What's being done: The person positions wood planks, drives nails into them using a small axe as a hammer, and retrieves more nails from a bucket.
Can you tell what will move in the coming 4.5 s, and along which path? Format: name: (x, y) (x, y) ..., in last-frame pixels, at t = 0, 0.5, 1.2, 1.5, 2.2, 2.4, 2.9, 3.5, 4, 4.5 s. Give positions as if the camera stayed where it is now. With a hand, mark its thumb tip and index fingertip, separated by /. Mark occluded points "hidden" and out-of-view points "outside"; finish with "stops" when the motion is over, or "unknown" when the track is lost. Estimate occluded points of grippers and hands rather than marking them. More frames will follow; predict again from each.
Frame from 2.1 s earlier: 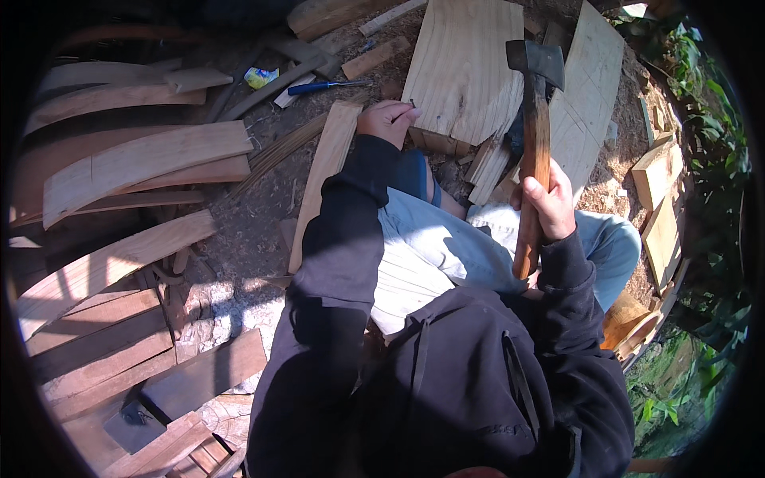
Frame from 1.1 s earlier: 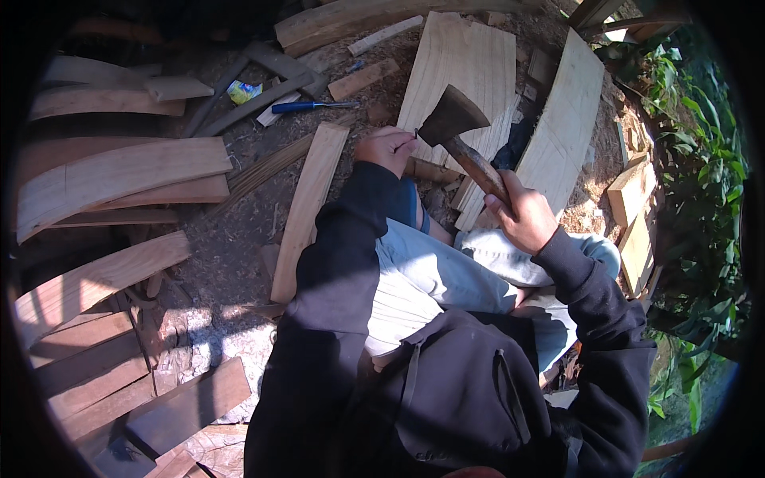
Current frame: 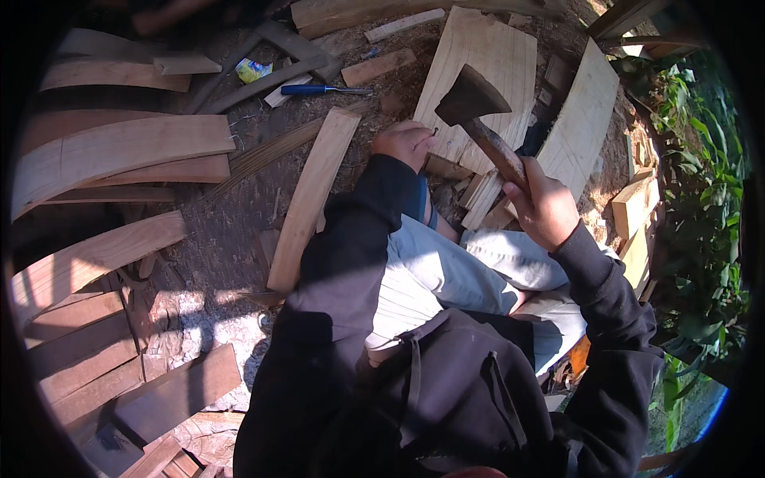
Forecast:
small axe with wooden handle: (483, 135) (500, 151) (499, 153) (488, 161) (486, 155) (605, 140) (518, 153) (590, 121) (625, 102) (494, 147)
left hand: (432, 139)/(430, 131) (447, 81)/(450, 89) (459, 86)/(464, 90) stops
right hand: (510, 187)/(522, 171) (520, 198)/(529, 177) (516, 191)/(524, 170) (508, 193)/(518, 173) (515, 185)/(527, 173) (541, 173)/(545, 165) (518, 187)/(533, 179) (541, 165)/(549, 158) (552, 158)/(562, 133) (521, 177)/(532, 155)

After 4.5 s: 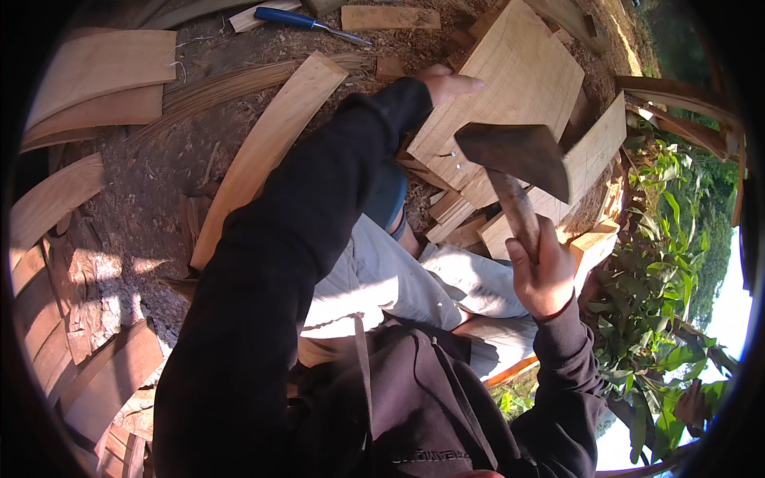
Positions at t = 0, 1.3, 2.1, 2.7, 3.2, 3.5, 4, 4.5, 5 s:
small axe with wooden handle: (510, 191) (517, 186) (537, 186) (665, 291) (497, 204) (669, 280) (493, 205) (501, 199) (638, 201)
right hand: (530, 243)/(547, 217) (523, 245)/(537, 220) (532, 242)/(546, 218) (608, 273)/(608, 233) (531, 260)/(544, 246) (605, 265)/(624, 227) (518, 271)/(543, 246) (507, 265)/(523, 246) (584, 253)/(582, 230)

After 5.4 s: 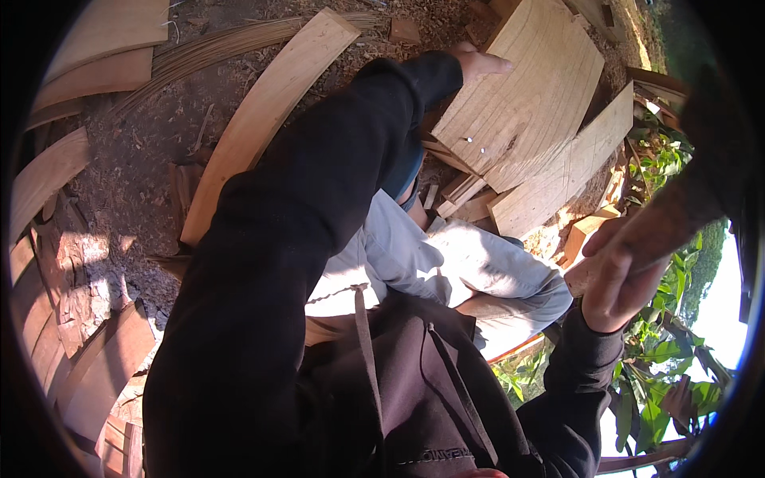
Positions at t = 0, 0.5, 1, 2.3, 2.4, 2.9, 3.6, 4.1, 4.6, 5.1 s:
small axe with wooden handle: (669, 217) (687, 298) (613, 237) (462, 198) (480, 176) (556, 230) (533, 198) (558, 203) (562, 195) (562, 195)
wide wooden plank with end blocks: (524, 92) (531, 92) (539, 103) (539, 97) (539, 91) (532, 65) (550, 63) (514, 37) (528, 25) (518, 58)
left hand: (514, 69)/(500, 73) (523, 73)/(510, 72) (527, 80)/(510, 80) (512, 79)/(504, 86) (507, 72)/(505, 86) (512, 66)/(505, 51) (551, 88)/(538, 81) outside (437, 22)/outside (440, 56)/(410, 48)
right hand: (605, 255)/(614, 219) (660, 300)/(648, 241) (564, 248)/(579, 233) (469, 251)/(483, 238) (486, 239)/(489, 229) (564, 230)/(553, 229) (546, 207)/(529, 201) (558, 212)/(566, 211) (542, 68)/(530, 52) (562, 82)/(537, 70)

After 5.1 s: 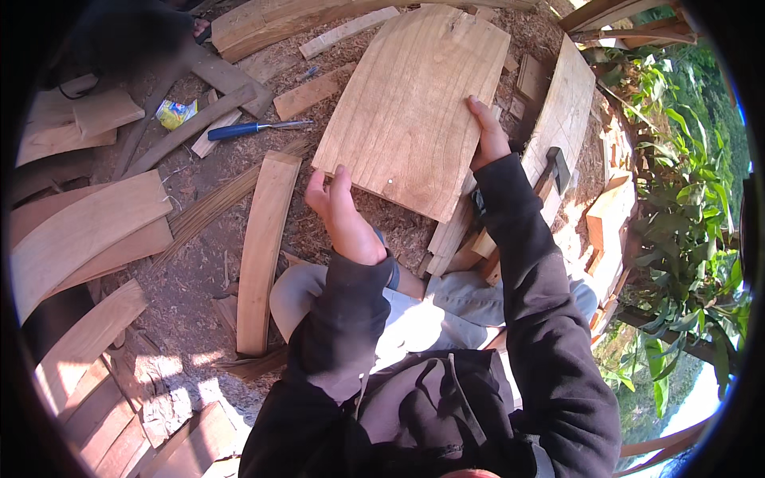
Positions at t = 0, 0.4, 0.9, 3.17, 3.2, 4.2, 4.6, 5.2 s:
wide wooden plank with end blocks: (416, 110) (384, 87) (366, 59) (403, 95) (424, 101) stops
metal nail: hidden hidden hidden hidden hidden (490, 250) (481, 243) (346, 152)
left hand: (334, 171)/(326, 163) (295, 127)/(285, 124) (328, 122)/(276, 107) (363, 160)/(310, 138) (373, 162)/(322, 138) (489, 252)/(487, 248) (481, 247)/(479, 241) (356, 156)/(341, 131)
right hand: (474, 97)/(455, 97) (476, 275)/(483, 253) (543, 350)/(547, 345) (600, 341)/(602, 338) (607, 341)/(608, 337) (492, 256)/(482, 264) (484, 263)/(475, 257) (502, 241)/(517, 225)

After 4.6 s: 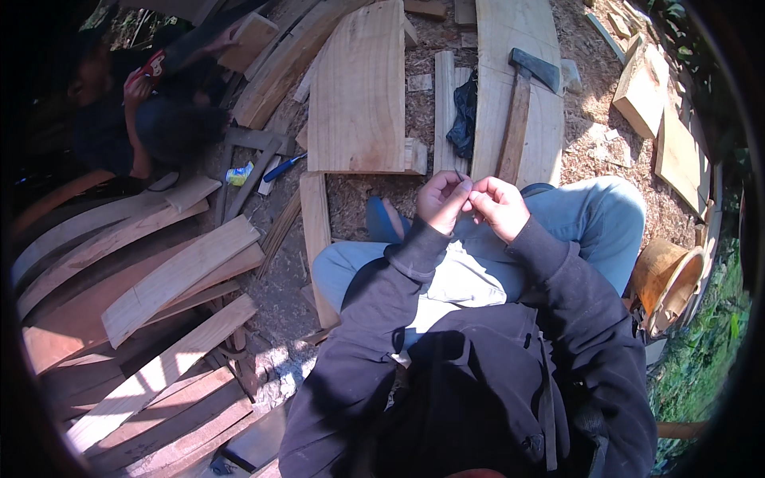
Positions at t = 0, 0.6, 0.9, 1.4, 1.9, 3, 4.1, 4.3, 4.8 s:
small axe with wooden handle: (519, 110) (519, 110) (518, 111) (518, 122) (517, 122) (521, 106) (404, 152) (411, 161) (421, 156)
metal nail: (461, 178) (315, 158) (349, 152) (366, 151) (327, 161) (374, 148) (386, 151) stops
left hand: (460, 181)/(461, 177) (322, 156)/(310, 146) (361, 152)/(358, 146) (370, 150)/(370, 146) (330, 160)/(342, 151) (385, 150)/(380, 147) (398, 155)/(395, 150) stops
right hand: (473, 195)/(466, 193) (504, 170)/(516, 148) (502, 152)/(531, 127) (501, 146)/(517, 144) (499, 150)/(519, 148) (496, 145)/(507, 129) (461, 218)/(459, 177) (470, 216)/(466, 175) (469, 218)/(464, 175)

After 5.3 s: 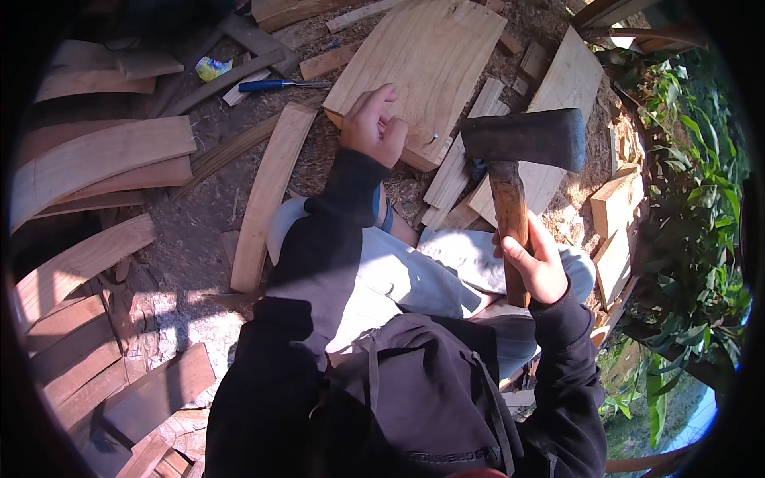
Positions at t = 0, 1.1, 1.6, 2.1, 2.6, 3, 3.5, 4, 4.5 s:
small axe with wooden handle: (508, 185) (574, 166) (601, 205) (568, 154) (542, 175) (544, 183) (532, 178) (530, 178) (540, 187)
left hand: (399, 115)/(396, 90) (394, 76)/(372, 47) (400, 80)/(373, 49) (394, 80)/(370, 53) (341, 142)/(348, 149) (357, 151)/(352, 144) (344, 148)/(342, 138) (348, 152)/(345, 143) (334, 153)/(322, 148)
right hand: (504, 239)/(504, 215) (521, 214)/(529, 202) (523, 228)/(534, 215) (558, 214)/(572, 196) (543, 192)/(557, 203) (539, 192)/(546, 196) (528, 172)/(523, 169) (526, 172)/(522, 166) (535, 195)/(542, 194)

